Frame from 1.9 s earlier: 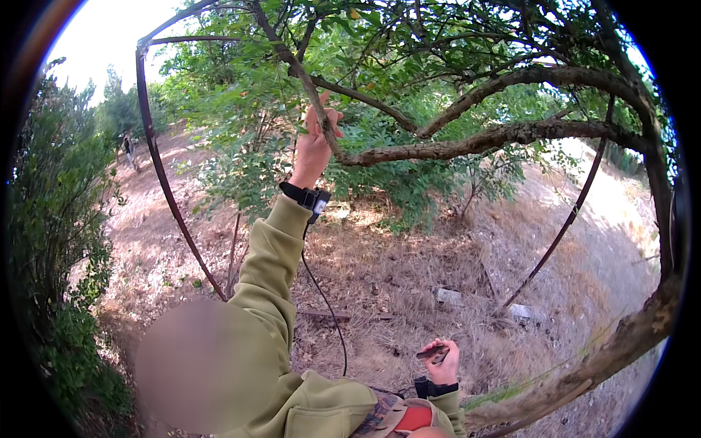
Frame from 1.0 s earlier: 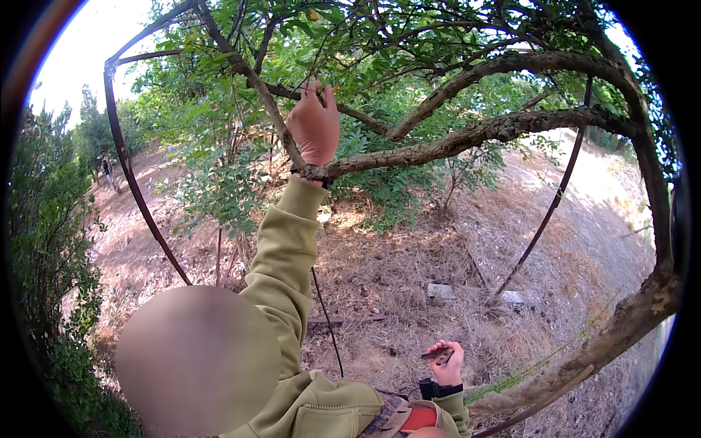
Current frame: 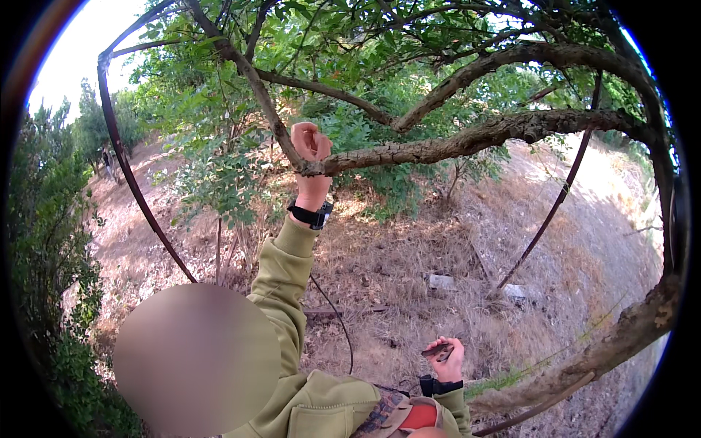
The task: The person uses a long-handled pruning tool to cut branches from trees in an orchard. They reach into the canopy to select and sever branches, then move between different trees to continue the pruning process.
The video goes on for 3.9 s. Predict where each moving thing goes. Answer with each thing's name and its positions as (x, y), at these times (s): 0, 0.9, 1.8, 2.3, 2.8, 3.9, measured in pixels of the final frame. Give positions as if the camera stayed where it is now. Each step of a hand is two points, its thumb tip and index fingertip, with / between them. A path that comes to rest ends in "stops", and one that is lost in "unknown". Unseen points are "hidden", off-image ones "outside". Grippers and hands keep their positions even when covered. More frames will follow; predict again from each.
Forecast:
metal pruning shears: (439, 350) (443, 352) (441, 356) (441, 358) (450, 361) (446, 361)
left hand: (324, 132)/(320, 125) (345, 103)/(338, 96) (319, 93)/(325, 92) (326, 97)/(334, 106) (385, 70)/(381, 49) (388, 175)/(383, 143)
right hand: (451, 339)/(446, 339) (454, 340)/(449, 341) (452, 344)/(447, 345) (453, 346)/(448, 346) (463, 351)/(458, 352) (458, 353)/(453, 353)

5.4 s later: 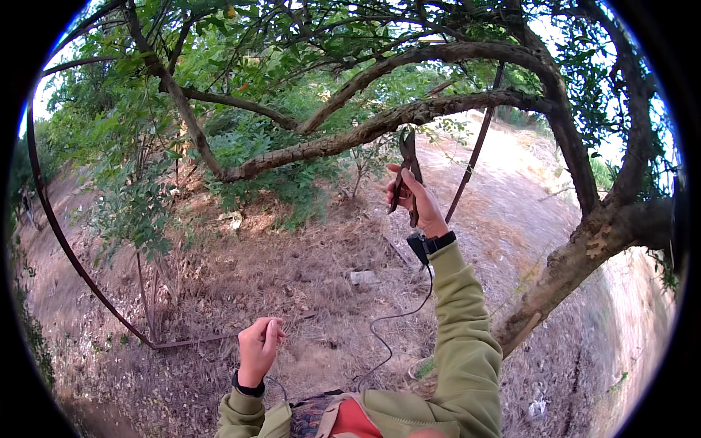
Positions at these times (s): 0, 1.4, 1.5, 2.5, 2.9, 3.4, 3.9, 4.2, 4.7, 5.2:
metal pruning shears: (407, 171) (399, 53) (399, 53) (418, 58) (418, 52) (423, 60) (423, 56) (423, 56) (416, 89) (435, 83)
left hand: (273, 323)/(280, 321) (273, 322)/(277, 322) (273, 322)/(278, 322) (277, 339)/(283, 338) (275, 341)/(281, 341) (278, 338)/(284, 338) (282, 336)/(287, 337) (285, 335)/(290, 336) (292, 334)/(297, 335) (305, 330)/(309, 332)
right hand: (406, 172)/(389, 169) (407, 54)/(381, 61) (406, 55)/(383, 64) (408, 63)/(401, 75) (410, 61)/(403, 70) (421, 57)/(406, 72) (425, 55)/(407, 68) (421, 57)/(410, 69) (409, 89)/(406, 109) (421, 81)/(426, 97)

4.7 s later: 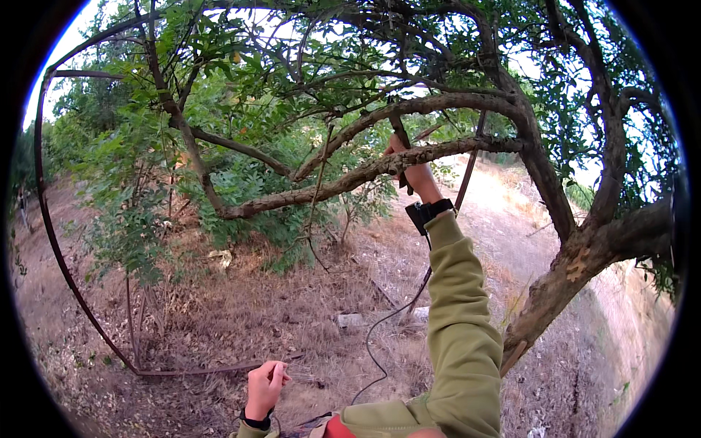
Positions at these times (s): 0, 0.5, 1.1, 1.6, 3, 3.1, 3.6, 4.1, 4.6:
metal pruning shears: (400, 138) (418, 131) (415, 121) (391, 189) (480, 400) (466, 403) (397, 407) (302, 378) (194, 360)
hoe with long wooden handle: (510, 361) (510, 361) (510, 361) (510, 361) (429, 435) outside outside (219, 418) (128, 386)
left hand: (280, 365)/(285, 367) (293, 362)/(297, 366) (294, 359)/(299, 363) (296, 367)/(300, 370) outside outside outside outside outside
right hand: (393, 139)/(390, 158) (405, 130)/(410, 145) (401, 118)/(410, 127) (385, 194)/(391, 204) (466, 397)/(479, 397) (450, 402)/(467, 399) (376, 409)/(389, 403) (280, 377)/(285, 372) (177, 361)/(180, 356)

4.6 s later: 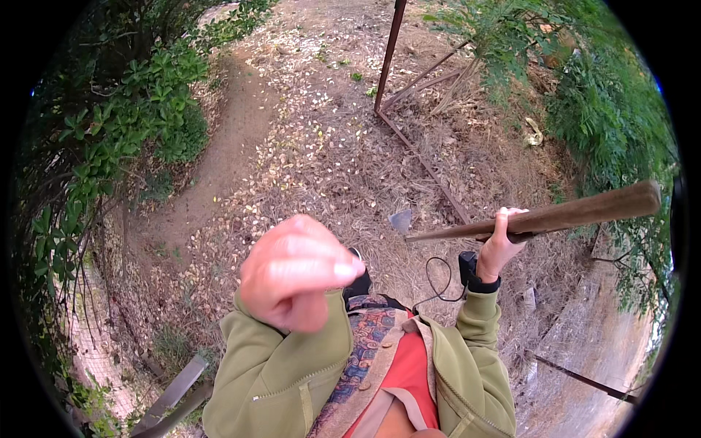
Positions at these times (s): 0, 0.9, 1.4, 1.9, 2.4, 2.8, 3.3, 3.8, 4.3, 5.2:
metal pruning shears: (519, 235) (325, 90) (348, 42) (347, 52) (344, 33) (357, 22) (368, 19) (373, 7) outside outside
hoe with long wooden handle: (498, 227) (277, 73) (265, 72) (259, 66) (275, 2) outside outside outside outside outside
left hand: (330, 262)/(352, 271) (273, 88)/(268, 88) (248, 79)/(246, 81) (253, 77)/(256, 83) (269, 9)/(267, 14) outside outside outside outside outside
right hand: (503, 209)/(511, 211) (314, 100)/(319, 99) (349, 38)/(337, 39) (346, 43)/(346, 46) (348, 26)/(340, 30) (363, 18)/(355, 19) (375, 16)/(372, 16) (380, 5)/(377, 6) outside outside

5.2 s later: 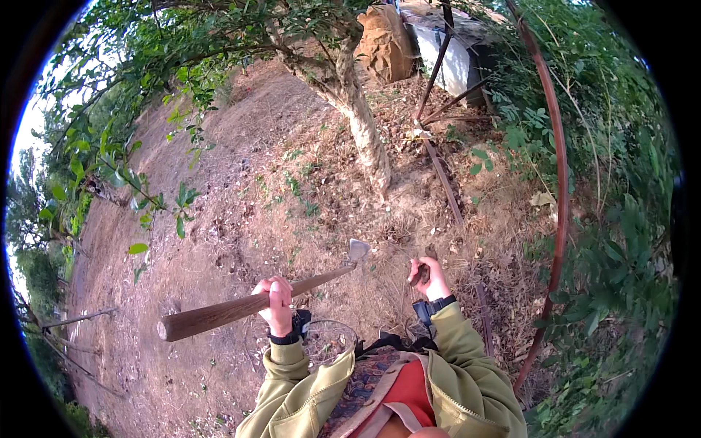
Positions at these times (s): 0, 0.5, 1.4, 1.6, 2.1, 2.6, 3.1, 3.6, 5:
metal pruning shears: (421, 273) (426, 209) (388, 80) (369, 65) (353, 45) (350, 40) (348, 36) (336, 25) (337, 8)
hoe with long wooden handle: (276, 296) (316, 192) (302, 144) (300, 137) (293, 146) (300, 141) stops
left hand: (276, 282)/(278, 297) (314, 176)/(312, 189) (281, 127)/(287, 136) (281, 123)/(287, 131) (271, 135)/(277, 141) (278, 130)/(285, 138) stops
right hand: (422, 258)/(415, 262) (429, 196)/(422, 199) (382, 85)/(381, 89) (366, 67)/(366, 71) (348, 46)/(358, 54) (344, 42)/(353, 45) (341, 37)/(353, 46) (333, 28)/(343, 37) (331, 11)/(339, 19)

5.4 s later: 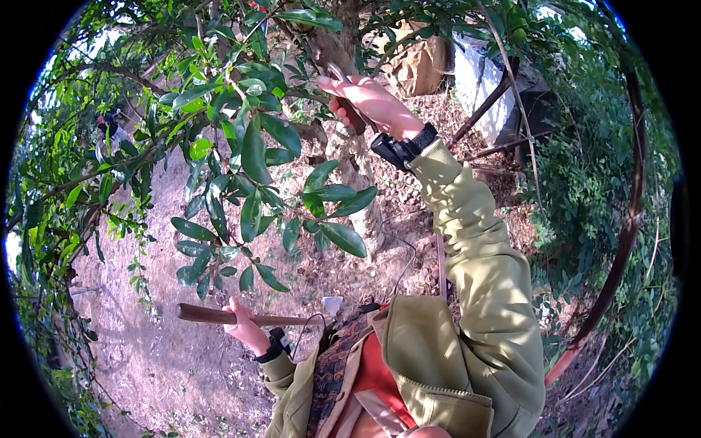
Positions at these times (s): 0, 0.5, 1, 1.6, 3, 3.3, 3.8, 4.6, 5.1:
metal pruning shears: (341, 90) (338, 94) (328, 79) (326, 88) (315, 88) (309, 87) (318, 96) (377, 115) (370, 118)
hoe with long wooden handle: (255, 320) (255, 320) (256, 319) (256, 317) (256, 309) (258, 308) (256, 309) (267, 303) (268, 302)
right hand: (323, 83)/(325, 97) (315, 86)/(330, 105) (311, 74)/(320, 94) (312, 66)/(311, 89) (301, 62)/(292, 76) (297, 60)/(290, 81) (318, 68)/(307, 90) (366, 122)/(378, 129) (360, 125)/(374, 129)

